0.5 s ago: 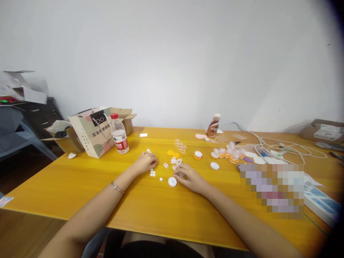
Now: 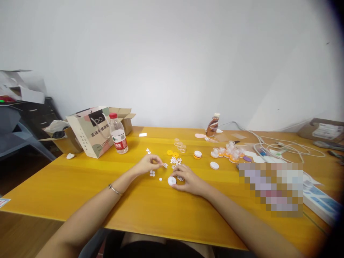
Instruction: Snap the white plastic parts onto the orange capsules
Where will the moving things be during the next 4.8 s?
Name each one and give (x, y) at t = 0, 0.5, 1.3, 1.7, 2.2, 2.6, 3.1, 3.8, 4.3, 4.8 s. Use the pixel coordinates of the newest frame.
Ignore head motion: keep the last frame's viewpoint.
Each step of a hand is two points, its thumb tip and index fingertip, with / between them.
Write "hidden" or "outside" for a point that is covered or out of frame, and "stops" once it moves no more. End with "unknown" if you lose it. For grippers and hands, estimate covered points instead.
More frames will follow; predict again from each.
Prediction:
white round plastic base: (171, 181) (172, 182) (173, 182) (174, 176) (177, 166) (177, 166) (175, 168) (173, 171) (176, 168) (176, 169)
left hand: (162, 165)/(161, 165) (172, 182)/(172, 182) (173, 183)/(172, 182) (173, 178)/(172, 177) (156, 171)/(156, 169) (163, 183)/(162, 179) (172, 170)/(172, 170) (174, 173)/(170, 170) (148, 168)/(150, 166) (156, 168)/(155, 169)
right hand: (174, 185)/(172, 179) (174, 185)/(172, 180) (173, 186)/(171, 181) (173, 180)/(170, 175) (178, 169)/(177, 162) (178, 170)/(176, 162) (176, 172)/(174, 164) (173, 174)/(173, 167) (176, 171)/(176, 164) (176, 172)/(174, 165)

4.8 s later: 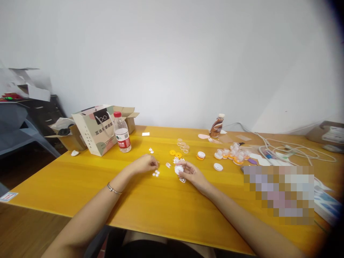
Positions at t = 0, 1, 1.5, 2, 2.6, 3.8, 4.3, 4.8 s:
white round plastic base: (179, 170) (175, 174) (179, 167) (179, 165) (178, 169) (181, 163) stops
orange capsule disc: (200, 157) (200, 157) (200, 157) (200, 157) (200, 157) (177, 157) (180, 160) (180, 164)
white round plastic cap: (201, 154) (201, 154) (201, 154) (201, 154) (196, 153) (188, 157) stops
left hand: (159, 167)/(158, 169) (176, 171)/(174, 169) (171, 157)/(172, 155) (177, 154)/(178, 150) (194, 156)/(194, 156) (174, 156)/(178, 153) (181, 165)/(181, 157) (182, 166)/(181, 160)
right hand: (179, 172)/(178, 165) (176, 177)/(177, 171) (179, 171)/(180, 163) (180, 170)/(182, 161) (180, 175)/(180, 164) (182, 169)/(183, 160) (182, 166)/(185, 159) (183, 170)/(183, 160)

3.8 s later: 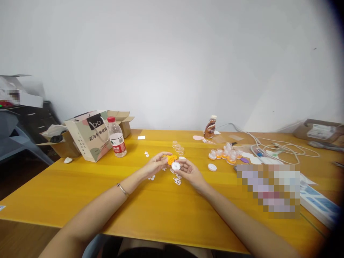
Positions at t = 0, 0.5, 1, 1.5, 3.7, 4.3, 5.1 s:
white round plastic base: (176, 166) (179, 164) (178, 166) (178, 167) (170, 190) stops
orange capsule disc: (171, 159) (175, 163) (174, 166) (175, 167) (170, 185) stops
white spotted plastic piece: (164, 168) (164, 168) (164, 168) (164, 168) (164, 168) (164, 168) (172, 167)
left hand: (168, 159)/(172, 155) (176, 167)/(175, 160) (177, 168)/(176, 163) (176, 170)/(177, 163) (169, 191)/(173, 188) (164, 169)/(165, 169) (174, 167)/(174, 163)
right hand: (176, 171)/(177, 163) (177, 168)/(179, 161) (177, 172)/(177, 162) (176, 172)/(176, 163) (178, 173)/(181, 169) (180, 170)/(180, 170) (179, 166)/(180, 165)

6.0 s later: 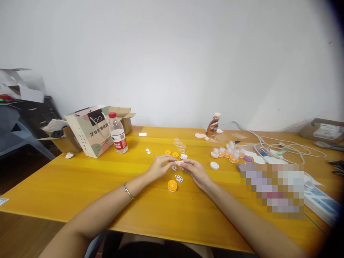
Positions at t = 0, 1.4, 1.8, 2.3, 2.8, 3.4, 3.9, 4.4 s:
white spotted plastic piece: (177, 163) (174, 163) (176, 164) (177, 166) (176, 165) (178, 167) (176, 168) (173, 178)
white spotted plastic disc: (180, 163) (177, 165) (178, 165) (179, 166) (178, 165) (179, 167) (185, 162) (188, 162)
left hand: (174, 163)/(177, 161) (175, 163)/(176, 158) (176, 166)/(177, 162) (179, 168)/(180, 163) (175, 166)/(179, 161) (175, 168)/(179, 164) (177, 170)/(181, 166) (174, 181)/(178, 175)
right hand: (182, 164)/(182, 162) (178, 169)/(177, 164) (178, 168)/(179, 163) (179, 166)/(181, 165) (179, 167)/(178, 163) (179, 168)/(179, 164) (179, 167)/(182, 163) (174, 191)/(175, 177)

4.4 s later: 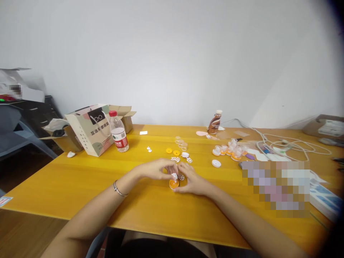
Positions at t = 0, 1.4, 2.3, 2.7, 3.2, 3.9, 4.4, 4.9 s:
white round plastic base: (174, 188) (177, 182) (182, 171) (182, 171) (181, 171) (180, 173) (181, 173) (178, 178)
orange capsule disc: (174, 184) (178, 179) (181, 168) (180, 169) (179, 170) (179, 170) (180, 171) (178, 175)
white spotted plastic piece: (175, 176) (180, 175) (178, 166) (176, 166) stops
clear plastic dome: (184, 148) (185, 147) (176, 164) stops
left hand: (175, 179)/(179, 174) (185, 147)/(188, 145) (176, 167)/(176, 162) (176, 165)/(174, 166) (173, 169)/(178, 162) (174, 163)/(180, 157) (177, 165)/(177, 161) (175, 165)/(181, 160)
right hand: (176, 189)/(176, 176) (179, 185)/(177, 176) (178, 172)/(174, 163) (177, 173)/(174, 167) (175, 172)/(172, 169) (179, 171)/(176, 174) (178, 172)/(174, 172) (179, 172)/(178, 177)

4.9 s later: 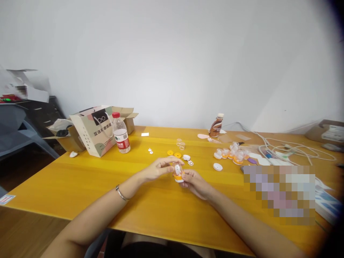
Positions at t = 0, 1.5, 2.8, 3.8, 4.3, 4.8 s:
white round plastic base: (180, 181) (181, 179) (185, 170) hidden hidden hidden
orange capsule disc: (179, 177) (180, 177) (185, 168) (209, 157) stops
white spotted plastic piece: (178, 171) (177, 173) (185, 162) (210, 153) hidden hidden
clear plastic dome: (178, 169) (177, 172) (185, 160) (210, 152) stops
left hand: (176, 168)/(183, 163) (177, 175)/(184, 171) (173, 163)/(179, 156) (161, 159)/(163, 161) (167, 163)/(168, 162) (168, 160)/(169, 159)
right hand: (181, 174)/(179, 179) (178, 178)/(175, 179) (186, 167)/(183, 168) (208, 155)/(214, 148) (205, 150)/(215, 144) (199, 153)/(204, 148)

